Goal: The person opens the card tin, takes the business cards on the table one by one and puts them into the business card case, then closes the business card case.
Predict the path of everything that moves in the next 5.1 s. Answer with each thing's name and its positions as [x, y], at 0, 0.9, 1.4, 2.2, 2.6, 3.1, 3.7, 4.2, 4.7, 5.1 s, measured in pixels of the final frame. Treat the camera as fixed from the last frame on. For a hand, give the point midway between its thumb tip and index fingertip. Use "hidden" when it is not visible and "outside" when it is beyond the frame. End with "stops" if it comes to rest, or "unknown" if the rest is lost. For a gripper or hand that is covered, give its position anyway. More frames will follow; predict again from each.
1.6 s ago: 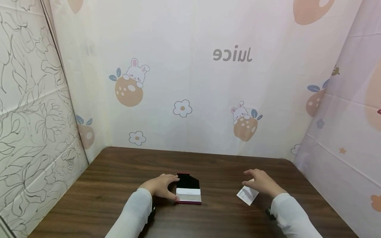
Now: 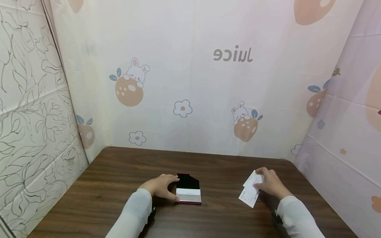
white business card: [254, 181] [249, 172] [242, 170] [202, 174] [192, 178] [188, 183] [188, 186] [188, 189] stops
right hand: [262, 180] [257, 168] [250, 168] [211, 172] [200, 174] [196, 178] [196, 182] [195, 188] [195, 191] [194, 192]

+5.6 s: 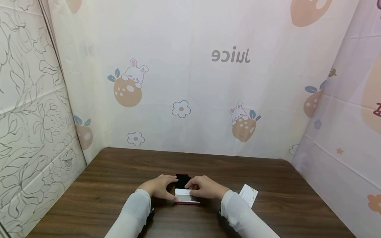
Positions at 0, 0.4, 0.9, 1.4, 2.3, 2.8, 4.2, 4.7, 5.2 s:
white business card: [248, 195] [248, 195] [248, 195] [248, 195] [247, 195] [248, 196] [246, 198] [239, 183] [223, 181]
right hand: [193, 192] [200, 189] [226, 186] [244, 188] [250, 192] [250, 192] [249, 190] [245, 176] [228, 173]

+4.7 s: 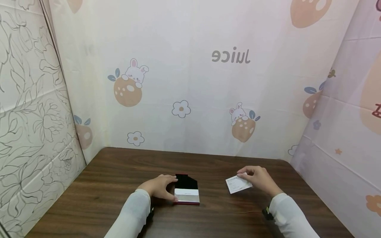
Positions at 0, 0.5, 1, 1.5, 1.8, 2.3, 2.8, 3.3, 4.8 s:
white business card: [239, 183] [222, 181] [198, 177] [187, 182] [187, 184] [186, 189] stops
right hand: [244, 176] [228, 173] [204, 172] [194, 176] [193, 178] [194, 187] [193, 191] [194, 192] [204, 197]

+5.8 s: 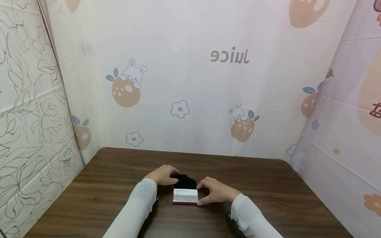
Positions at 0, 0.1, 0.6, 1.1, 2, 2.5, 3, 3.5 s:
left hand: [184, 178] [184, 178] [186, 174] [187, 178] [187, 197] [187, 201] [186, 199] [184, 198]

